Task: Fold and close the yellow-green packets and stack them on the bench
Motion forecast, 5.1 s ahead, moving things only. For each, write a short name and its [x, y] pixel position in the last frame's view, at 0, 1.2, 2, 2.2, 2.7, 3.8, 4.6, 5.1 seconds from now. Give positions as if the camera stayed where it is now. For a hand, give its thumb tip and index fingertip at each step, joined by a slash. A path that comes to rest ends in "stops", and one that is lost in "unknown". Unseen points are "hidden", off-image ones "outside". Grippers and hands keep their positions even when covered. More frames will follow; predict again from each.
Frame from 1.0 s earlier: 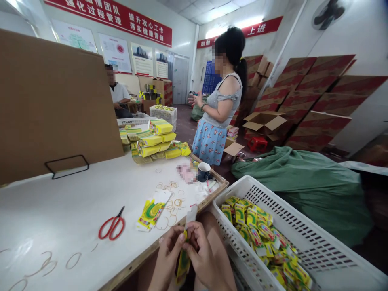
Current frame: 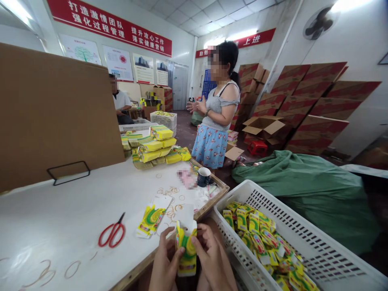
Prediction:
yellow-green packet: [187, 249] [187, 258] [186, 259] [186, 262] [243, 221] hidden hidden hidden
yellow-green packet: [155, 215] [155, 215] [155, 215] [155, 215] [159, 214] [189, 231] [189, 250] [193, 252]
left hand: [184, 245]/[178, 230] [184, 254]/[183, 232] [185, 259]/[186, 233] [185, 257]/[185, 232] [163, 222]/[158, 209] [182, 236]/[180, 236] [189, 243]/[191, 243] [192, 257]/[186, 229]
right hand: [193, 238]/[192, 230] [192, 246]/[188, 233] [191, 249]/[188, 236] [192, 243]/[188, 233] [236, 218]/[239, 211] [191, 242]/[189, 222] [196, 241]/[199, 227] [198, 241]/[197, 228]

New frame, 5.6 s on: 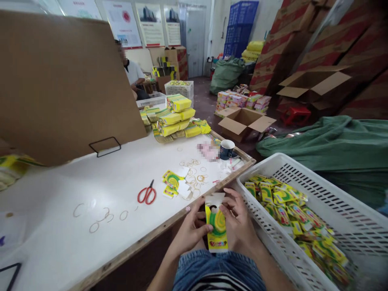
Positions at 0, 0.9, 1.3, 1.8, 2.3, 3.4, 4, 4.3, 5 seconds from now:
yellow-green packet: [216, 226] [215, 221] [219, 218] [220, 219] [228, 207] hidden hidden hidden hidden
yellow-green packet: [173, 180] [173, 180] [173, 180] [173, 180] [173, 180] [168, 182] [199, 200] [211, 214] [209, 220]
left hand: [215, 227]/[207, 198] [213, 221]/[211, 201] [217, 216]/[213, 197] [218, 212]/[216, 198] [213, 201]/[211, 187] [168, 189]/[166, 179] [197, 188]/[199, 186] [212, 205]/[216, 201] [209, 206]/[211, 209]
right hand: [222, 205]/[220, 193] [218, 211]/[215, 201] [219, 210]/[217, 197] [224, 204]/[218, 198] [237, 199]/[231, 194] [248, 191]/[244, 188] [210, 204]/[208, 189] [213, 207]/[213, 199] [214, 205]/[212, 201]

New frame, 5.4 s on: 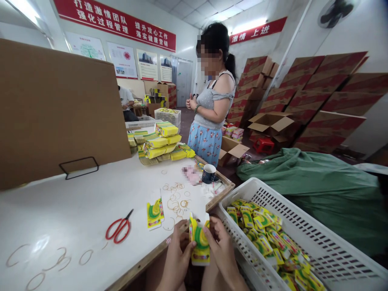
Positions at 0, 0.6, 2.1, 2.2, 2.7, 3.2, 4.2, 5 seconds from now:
yellow-green packet: [200, 240] [205, 258] [200, 254] [200, 254] [204, 255] [201, 256] [200, 251] hidden
left hand: [197, 239]/[190, 221] [201, 263]/[198, 232] [199, 254]/[198, 227] [198, 251]/[197, 227] [201, 241]/[201, 228] [199, 238]/[200, 230] [199, 237]/[198, 225] [159, 215]/[151, 209]
right hand: [205, 229]/[205, 220] [209, 233]/[202, 233] [204, 244]/[201, 230] [203, 240]/[201, 227] [207, 235]/[205, 230] [207, 234]/[203, 232] [206, 233]/[204, 226] [233, 219]/[232, 217]

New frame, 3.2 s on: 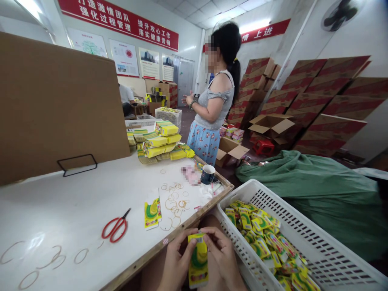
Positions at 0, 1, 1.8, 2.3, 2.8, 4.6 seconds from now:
yellow-green packet: [152, 213] [152, 213] [154, 211] [156, 204] [189, 231] [192, 253]
left hand: [196, 240]/[198, 232] [196, 239]/[195, 226] [156, 215]/[148, 208] [154, 211]/[151, 207] [189, 245]/[194, 228] unknown
right hand: [204, 236]/[200, 234] [204, 234]/[201, 227] [231, 222]/[231, 219] [212, 230]/[210, 228] [195, 238]/[193, 224] [198, 258]/[202, 233]

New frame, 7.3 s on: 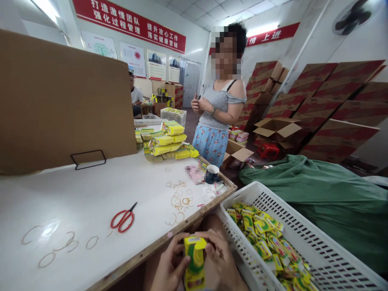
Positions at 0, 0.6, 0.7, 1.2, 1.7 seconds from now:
yellow-green packet: [195, 261] [193, 256] [193, 256] [191, 252] [192, 241]
left hand: [190, 255]/[190, 236] [191, 253]/[191, 232] [192, 254]/[192, 232] [188, 246]/[188, 229] [190, 238]/[188, 221]
right hand: [202, 246]/[195, 237] [196, 249]/[195, 233] [196, 248]/[195, 233] [194, 241]/[191, 229] [196, 234]/[195, 220]

